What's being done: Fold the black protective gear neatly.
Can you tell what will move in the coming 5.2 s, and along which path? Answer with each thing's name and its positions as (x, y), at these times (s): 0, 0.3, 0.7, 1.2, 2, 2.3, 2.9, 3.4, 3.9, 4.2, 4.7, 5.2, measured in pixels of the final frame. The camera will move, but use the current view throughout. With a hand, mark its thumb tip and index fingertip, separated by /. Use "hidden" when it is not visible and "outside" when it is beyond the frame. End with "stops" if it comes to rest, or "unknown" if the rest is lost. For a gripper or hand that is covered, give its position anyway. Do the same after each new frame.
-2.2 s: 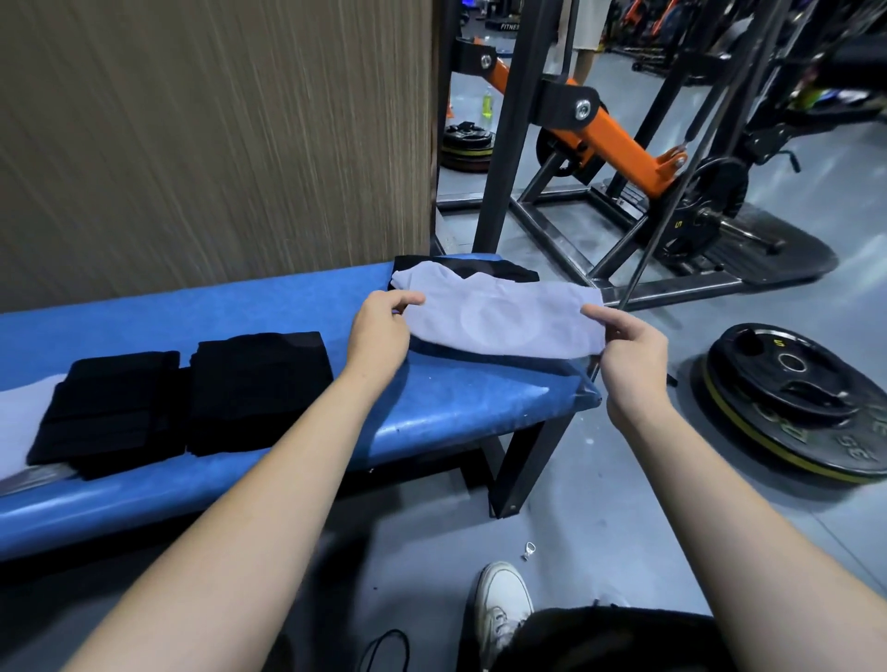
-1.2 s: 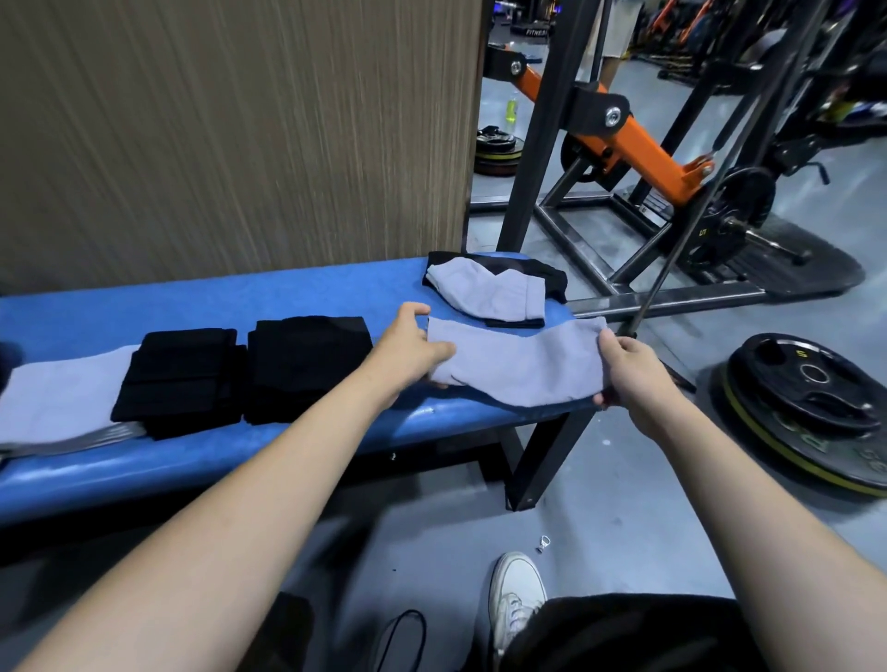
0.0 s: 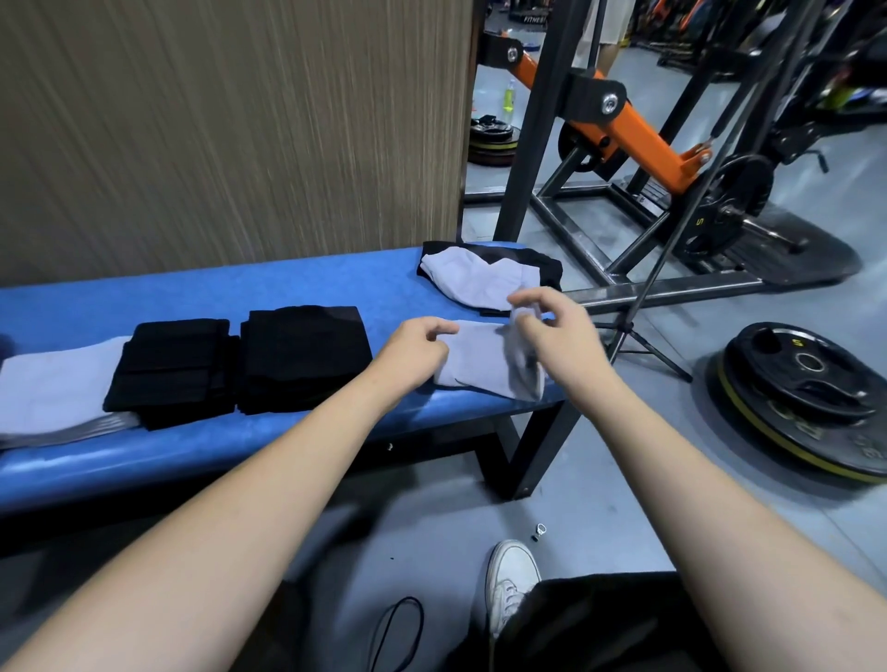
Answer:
large lavender knee sleeve: (496, 359) (464, 372) (486, 337) (312, 294) (51, 365) (49, 376) (77, 376) stops
small lavender sleeve: (480, 278) (480, 278) (480, 278) (480, 278) (480, 278) (480, 278) (480, 278) (480, 278) (486, 279) (488, 281) (488, 286) (494, 353)
left hand: (434, 347)/(459, 327) (458, 322)/(459, 343) (448, 331)/(451, 306) (253, 306)/(247, 254) outside outside (34, 333)/(52, 311) (348, 268)/(362, 260) (438, 268)/(438, 248) (447, 271)/(434, 260) (422, 277)/(441, 234) (434, 337)/(452, 317)
right hand: (525, 316)/(509, 303) (463, 344)/(456, 320) (520, 316)/(527, 293) (340, 281)/(360, 240) (74, 369)/(80, 338) (70, 379)/(84, 355) (166, 315)/(165, 299) (467, 278)/(462, 283) (531, 290)/(536, 277) (528, 288)/(535, 267) (560, 302)/(546, 277) (559, 337)/(547, 318)

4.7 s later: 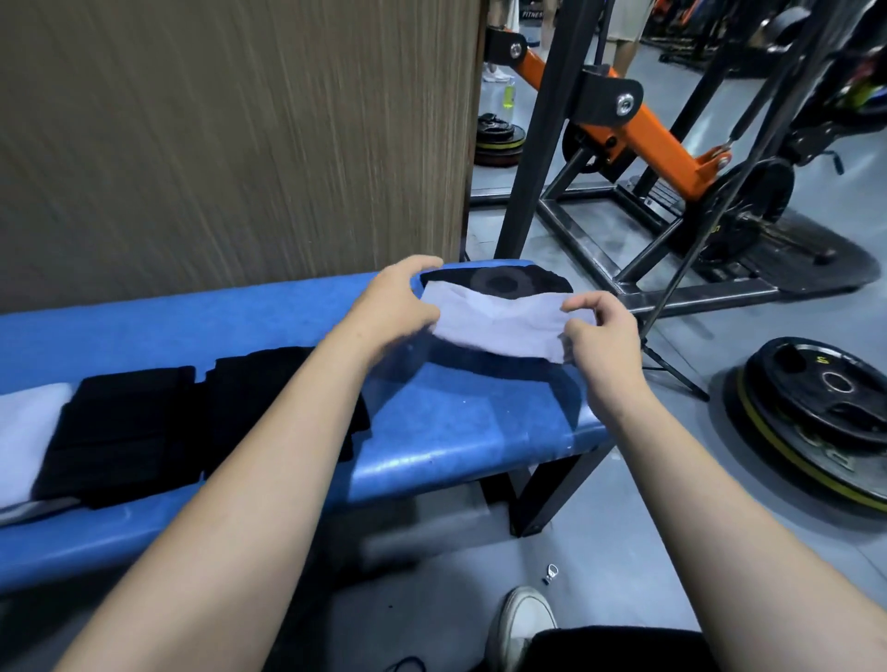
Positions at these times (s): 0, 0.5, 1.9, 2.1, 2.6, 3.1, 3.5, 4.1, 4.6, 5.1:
small lavender sleeve: (499, 323) (506, 402) (335, 355) (207, 362) outside outside outside (16, 432) stops
left hand: (422, 313)/(443, 262) (436, 393)/(458, 364) (271, 367)/(275, 342) (126, 381)/(135, 345) outside outside outside outside outside (148, 345)/(178, 326)
right hand: (582, 342)/(567, 312) (584, 387)/(568, 362) (351, 350)/(358, 294) (228, 361)/(220, 295) outside outside (11, 424)/outside outside/(12, 405) outside (264, 351)/(278, 338)

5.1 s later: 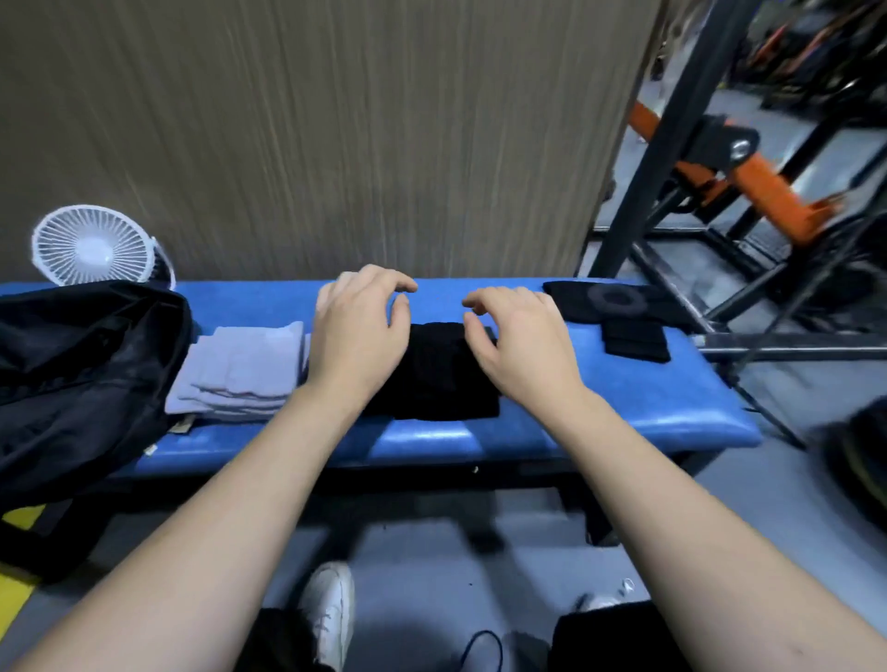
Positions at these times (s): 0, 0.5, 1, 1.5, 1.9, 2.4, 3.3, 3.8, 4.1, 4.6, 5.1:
black knee sleeve with gray ring: (617, 301) (617, 301) (617, 301) (615, 302) (631, 307) (633, 366) (640, 348) (639, 392) (647, 399) (603, 401) (613, 353)
left hand: (394, 298)/(409, 289) (568, 300)/(577, 288) (584, 323)/(582, 317) (576, 298)/(579, 298) (580, 264)/(579, 260) (569, 312)/(581, 309) (558, 315)/(553, 336) (564, 356)/(560, 336) (571, 371)/(582, 357) (584, 345)/(589, 363) (568, 343)/(580, 323)
right hand: (472, 312)/(470, 308) (652, 314)/(644, 317) (685, 330)/(679, 332) (688, 309)/(681, 290) (724, 286)/(716, 263) (724, 363)/(726, 336) (703, 344)/(710, 349) (712, 360)/(737, 354) (715, 356)/(719, 328) (592, 366)/(594, 346) (634, 340)/(632, 330)

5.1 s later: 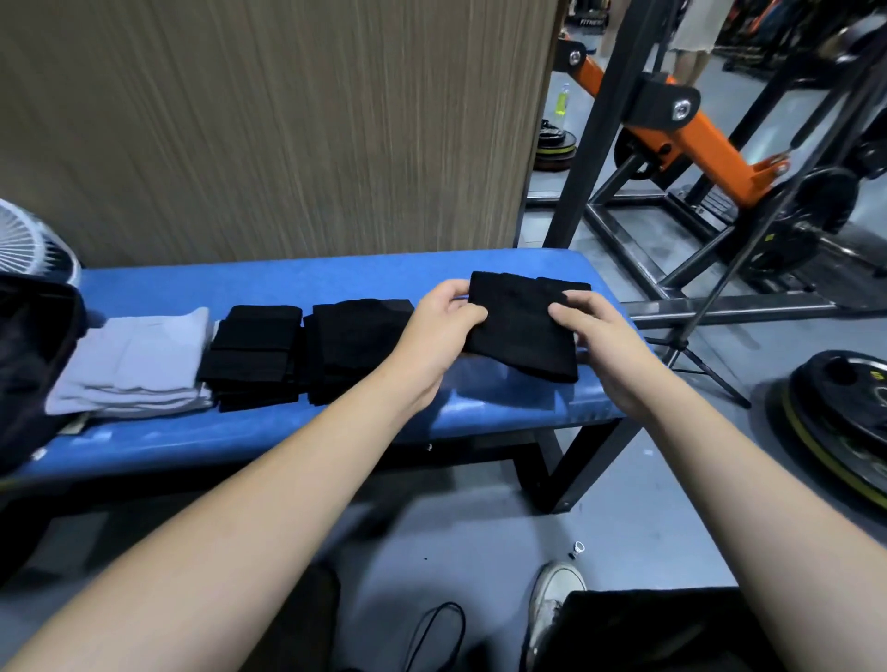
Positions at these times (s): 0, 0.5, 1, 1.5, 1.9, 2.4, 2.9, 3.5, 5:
black knee sleeve with gray ring: (523, 326) (411, 303) (348, 324) (363, 329) (372, 333) stops
black wrist wrap with strap: (568, 288) (568, 288) (568, 288) (568, 288) (568, 288) (568, 288) (568, 288) (559, 294) (579, 360)
left hand: (480, 317)/(492, 296) (378, 300)/(368, 275) (317, 326)/(318, 304) (335, 327)/(331, 304) (359, 350)/(357, 300) (401, 311)/(400, 293) (533, 325)/(536, 304) (554, 340)/(554, 315) (491, 369)/(508, 369)
right hand: (549, 310)/(551, 301) (453, 298)/(464, 263) (395, 309)/(401, 285) (408, 320)/(413, 304) (381, 345)/(379, 308) (488, 308)/(492, 296) (568, 317)/(596, 301) (565, 295)/(587, 289) (600, 308)/(607, 303)

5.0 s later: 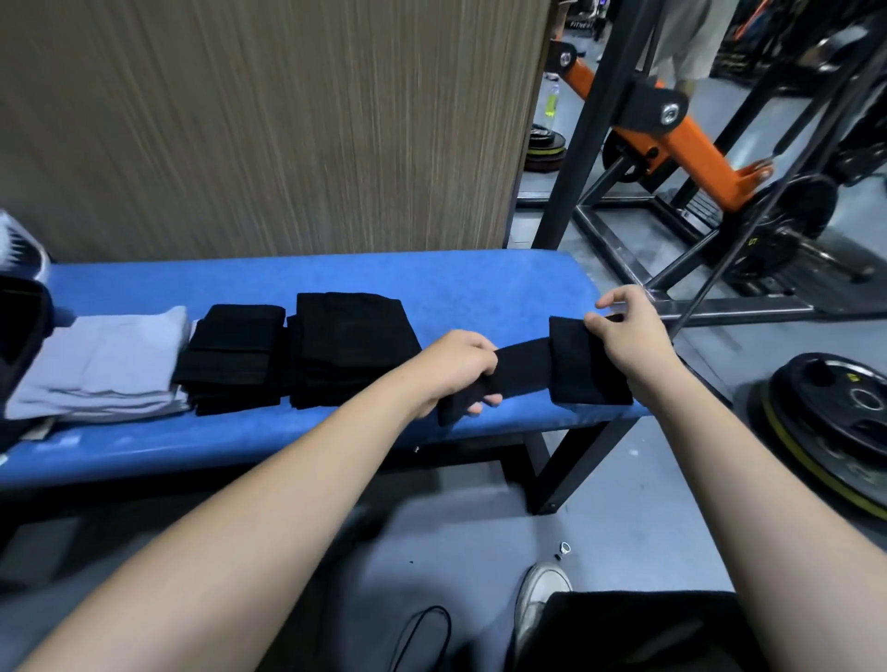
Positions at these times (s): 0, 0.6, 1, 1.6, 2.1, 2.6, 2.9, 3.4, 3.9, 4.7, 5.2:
black wrist wrap with strap: (568, 363) (596, 376) (591, 363) (543, 368) (554, 355) (509, 365) (495, 331) (286, 290) (229, 330) stops
left hand: (479, 372)/(496, 372) (490, 354)/(491, 337) (489, 356)/(491, 344) (477, 356)/(486, 337) (481, 349)/(490, 337) (498, 362)/(488, 324) (479, 324)/(467, 273) (262, 281)/(264, 257) (206, 334)/(201, 298) (236, 334)/(242, 300) (312, 363)/(321, 347)
right hand: (590, 310)/(597, 305) (609, 363)/(619, 329) (610, 324)/(624, 300) (545, 366)/(573, 334) (568, 329)/(582, 298) (534, 343)/(537, 324) (506, 312)/(511, 279) (309, 286)/(308, 267) (240, 335)/(241, 301) (281, 298)/(269, 283) (342, 339)/(340, 284)

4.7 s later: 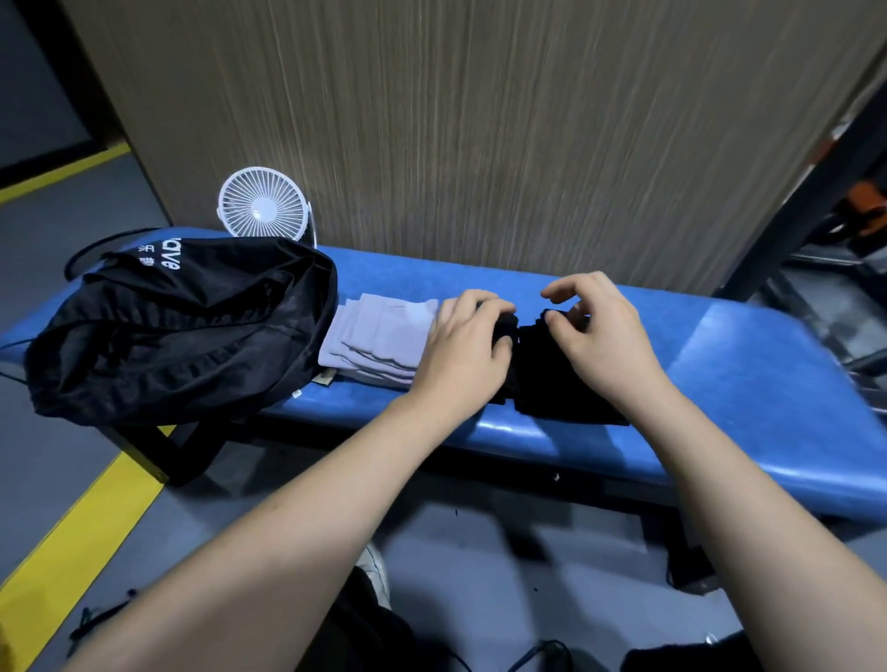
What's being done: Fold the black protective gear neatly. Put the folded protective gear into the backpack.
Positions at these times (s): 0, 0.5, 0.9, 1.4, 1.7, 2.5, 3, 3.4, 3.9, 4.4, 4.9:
black knee sleeve with gray ring: (552, 363) (594, 361) (606, 398) (606, 396) (607, 396) (624, 369) (241, 307) (145, 294) (188, 277) (189, 300) (192, 325)
stack of folded black sleeves: (559, 396) (598, 392) (608, 418) (611, 417) (613, 418) (630, 394) (217, 329) (136, 309) (179, 286) (183, 306) (187, 330)
black drawstring backpack: (183, 331) (183, 331) (183, 331) (183, 331) (183, 331) (183, 331) (183, 331) (183, 331) (183, 331) (288, 351) (285, 364)
left hand: (503, 336)/(509, 308) (563, 377)/(567, 363) (571, 388)/(572, 376) (559, 386)/(578, 381) (558, 381)/(577, 372) (619, 368)/(555, 315) (196, 279)/(193, 253) (96, 262)/(101, 262) (159, 253)/(156, 244) (156, 273)/(146, 267) (159, 312)/(164, 313)
right hand: (554, 313)/(546, 298) (576, 359)/(577, 307) (579, 398)/(580, 360) (601, 358)/(589, 387) (599, 382)/(582, 372) (628, 351)/(629, 316) (274, 283)/(284, 250) (160, 278)/(200, 266) (166, 295)/(211, 255) (242, 363)/(254, 332) (251, 278)/(234, 278)

